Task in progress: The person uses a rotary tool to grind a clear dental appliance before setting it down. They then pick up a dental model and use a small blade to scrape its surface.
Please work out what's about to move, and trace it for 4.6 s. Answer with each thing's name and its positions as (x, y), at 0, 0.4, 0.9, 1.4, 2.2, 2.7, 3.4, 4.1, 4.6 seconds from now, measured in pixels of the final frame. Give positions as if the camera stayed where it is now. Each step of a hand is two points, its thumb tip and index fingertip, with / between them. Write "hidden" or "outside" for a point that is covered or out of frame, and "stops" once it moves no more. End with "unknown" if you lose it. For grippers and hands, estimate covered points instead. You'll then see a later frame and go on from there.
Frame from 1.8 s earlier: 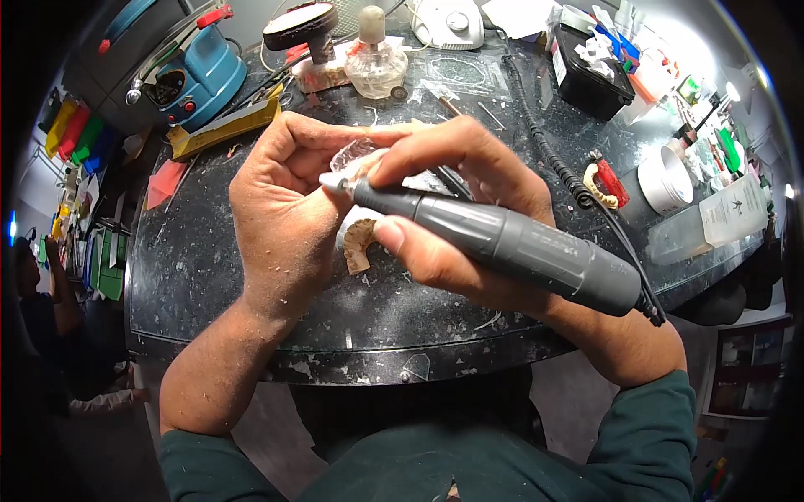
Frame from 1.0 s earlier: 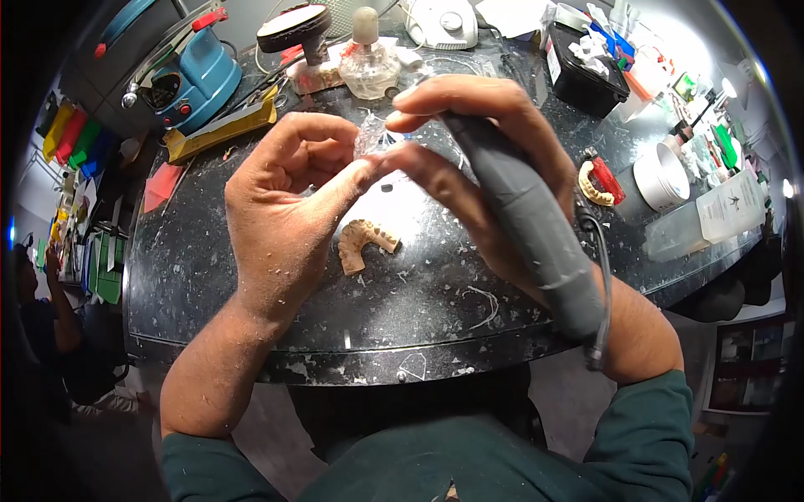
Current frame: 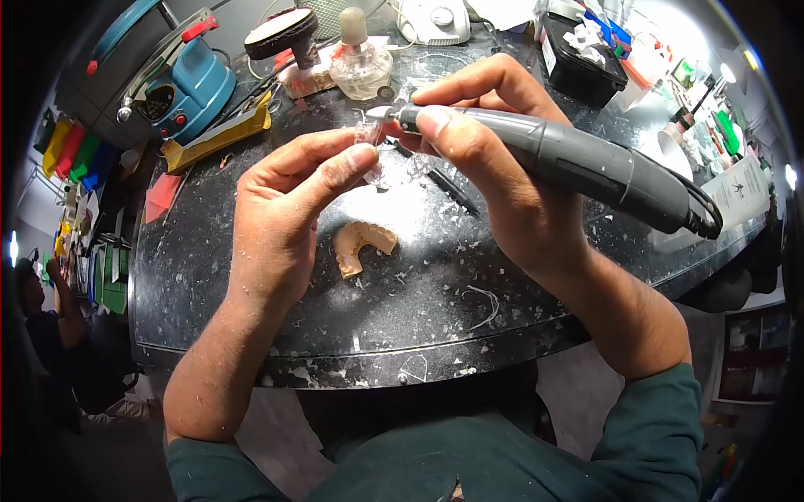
gray corded rotary tool: (559, 156) (534, 188) (522, 216) (532, 207) (524, 213) (516, 216) (513, 233) (513, 231) (551, 165)
clear dental appliance: (372, 143) (372, 147) (357, 158) (362, 153) (359, 154) (356, 156) (350, 163) (347, 161) (373, 144)
left hand: (358, 158)/(366, 135) (376, 169)/(365, 142) (371, 171)/(358, 146) (367, 166)/(353, 147) (367, 168)/(351, 150) (366, 167)/(354, 150) (364, 172)/(353, 144) (361, 171)/(351, 138) (369, 165)/(372, 138)
right hand: (444, 126)/(430, 104) (411, 161)/(416, 121) (405, 181)/(405, 128) (405, 178)/(412, 132) (402, 184)/(407, 135) (399, 189)/(403, 134) (382, 218)/(392, 149) (406, 199)/(391, 149) (431, 134)/(425, 108)

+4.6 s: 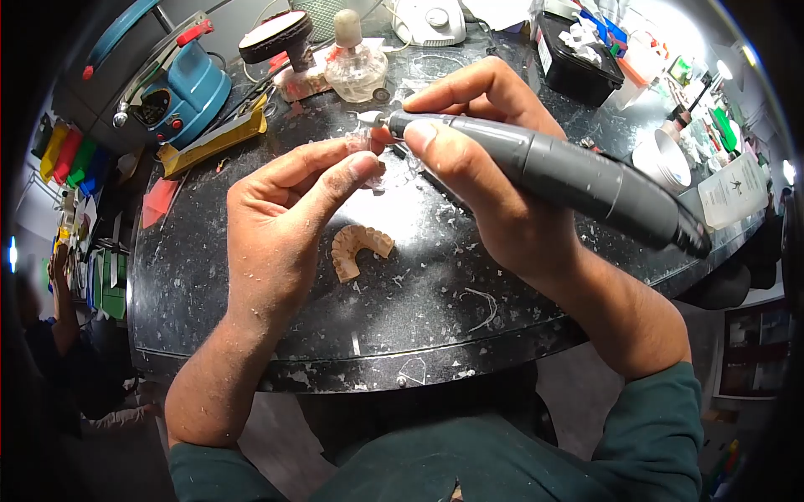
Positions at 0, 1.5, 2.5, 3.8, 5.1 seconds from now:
gray corded rotary tool: (546, 167) (551, 150) (532, 189) (533, 163) (497, 246)
clear dental appliance: (368, 148) (359, 150) (356, 153) (345, 153) (338, 159)
left hand: (364, 169)/(367, 142) (361, 165)/(355, 138) (355, 170)/(352, 145) (351, 164)/(341, 141) (350, 171)/(332, 151)
right hand: (425, 138)/(419, 111) (427, 134)/(418, 102) (402, 177)/(402, 132) (406, 151)/(411, 121) (378, 226)/(391, 169)

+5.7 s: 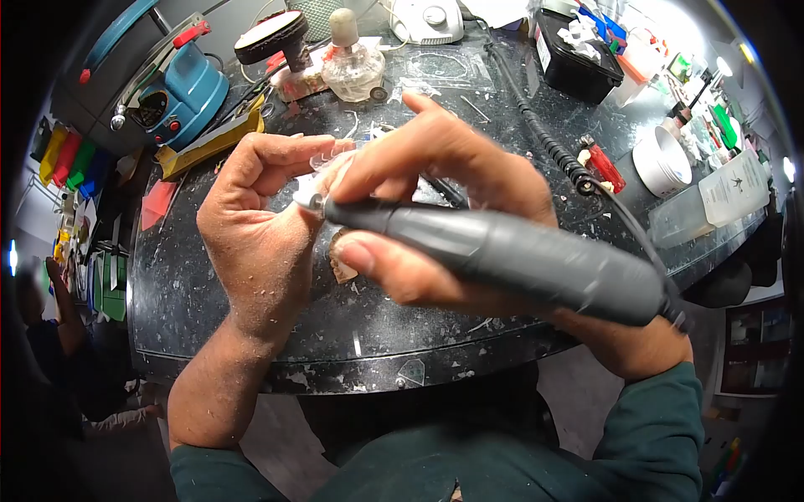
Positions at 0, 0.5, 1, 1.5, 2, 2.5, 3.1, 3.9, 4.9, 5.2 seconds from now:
gray corded rotary tool: (496, 248) (526, 153) (530, 135) (535, 167) (526, 182) (525, 175) (524, 174) (524, 184) (528, 194) (525, 194)
clear dental appliance: (332, 159) (356, 143) (369, 139) (358, 132) (354, 138) (356, 138) (355, 142) (356, 143) (360, 137) (360, 136)
left hand: (345, 170)/(323, 147) (351, 165)/(342, 145) (311, 147)/(354, 141) (277, 146)/(356, 139) (292, 148)/(356, 137) (304, 147)/(362, 139) (299, 153)/(357, 141) (302, 150)/(359, 139) (315, 151)/(366, 136) unknown
right hand: (376, 233)/(368, 168) (397, 150)/(393, 103) (404, 128)/(398, 91) (421, 139)/(411, 62) (409, 157)/(409, 105) (406, 158)/(409, 107) (402, 163)/(405, 111) (400, 168)/(404, 113) (391, 186)/(414, 115) (387, 190)/(414, 115)

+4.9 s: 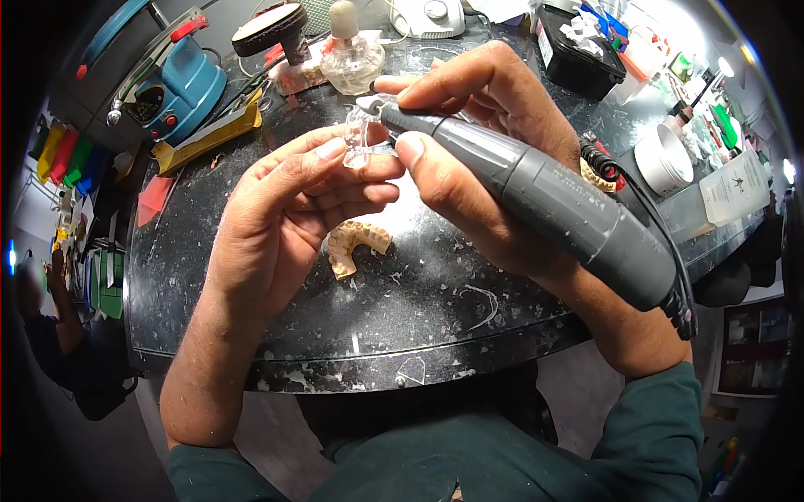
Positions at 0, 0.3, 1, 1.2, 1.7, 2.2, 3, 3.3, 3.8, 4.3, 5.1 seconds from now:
gray corded rotary tool: (534, 188) (531, 188) (545, 181) (544, 171) (537, 177) (531, 180) (520, 200) (522, 200) (524, 199) (526, 199) (525, 191)
clear dental appliance: (359, 129) (360, 128) (361, 125) (360, 125) (359, 119) (356, 117) (356, 112) stops
right hand: (392, 179)/(416, 105) (388, 183)/(417, 106) (419, 153)/(420, 97) (427, 141)/(429, 89) (416, 155)/(411, 100) (415, 156)/(412, 95) (411, 175)/(397, 121) (411, 178)/(399, 122) (414, 169)/(405, 110) (411, 171)/(399, 117) (405, 171)/(401, 109)

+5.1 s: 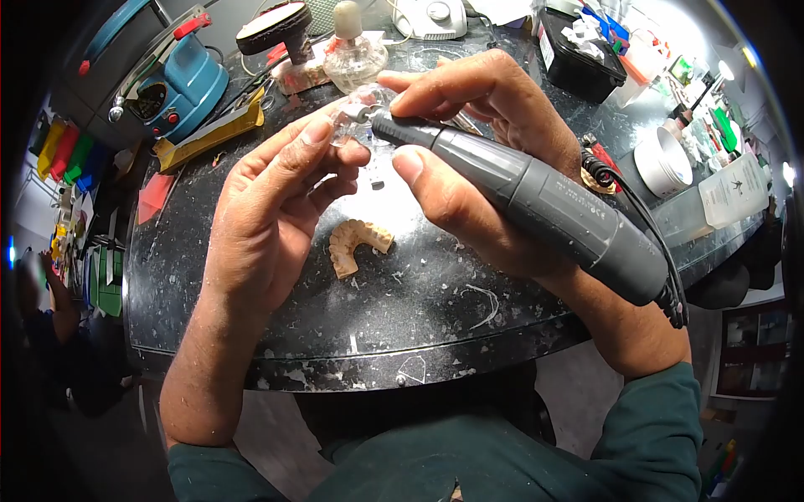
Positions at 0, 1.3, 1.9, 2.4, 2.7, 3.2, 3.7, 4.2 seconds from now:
gray corded rotary tool: (528, 191) (534, 144) (531, 152) (538, 180) (525, 188) (523, 189) (529, 188) (539, 189)
clear dental appliance: (356, 110) (376, 114) (374, 165) (358, 125) (369, 134) (371, 134) (371, 129) (374, 127)
left hand: (301, 130)/(345, 109) (313, 132)/(356, 116) (338, 160)/(373, 151) (309, 138)/(353, 117) (322, 146)/(360, 118) (326, 149)/(359, 117) (327, 149)/(354, 114) (340, 146)/(359, 105)
right hand: (410, 169)/(407, 108) (425, 102)/(426, 48) (393, 139)/(399, 81) (427, 143)/(430, 81) (415, 155)/(415, 98) (412, 158)/(413, 103) (414, 166)/(408, 112) (420, 170)/(413, 115)

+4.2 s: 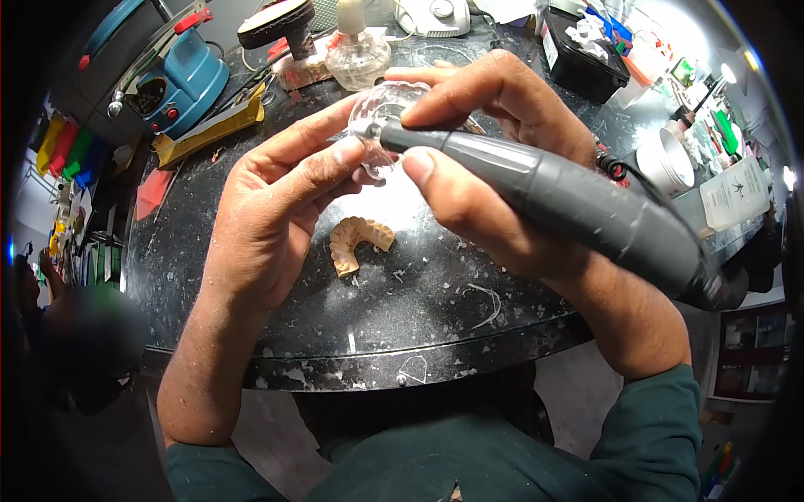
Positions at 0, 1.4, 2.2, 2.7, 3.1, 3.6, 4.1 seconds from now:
gray corded rotary tool: (546, 188) (541, 202) (542, 207) (540, 205) (534, 211) (555, 167) (557, 170)
clear dental appliance: (378, 123) (377, 126) (379, 126) (380, 123) (377, 120) (381, 133) (377, 142)
left hand: (343, 141)/(362, 100) (334, 145)/(358, 109) (338, 149)/(361, 108) (347, 148)/(356, 97) (345, 151)/(349, 92) (354, 159)/(372, 113) (330, 146)/(370, 121)
right hand: (426, 167)/(420, 110) (415, 172)/(432, 109) (412, 180)/(434, 109) (426, 179)/(417, 112) (431, 183)/(418, 117) (427, 118)/(425, 59) (428, 115)/(420, 51)

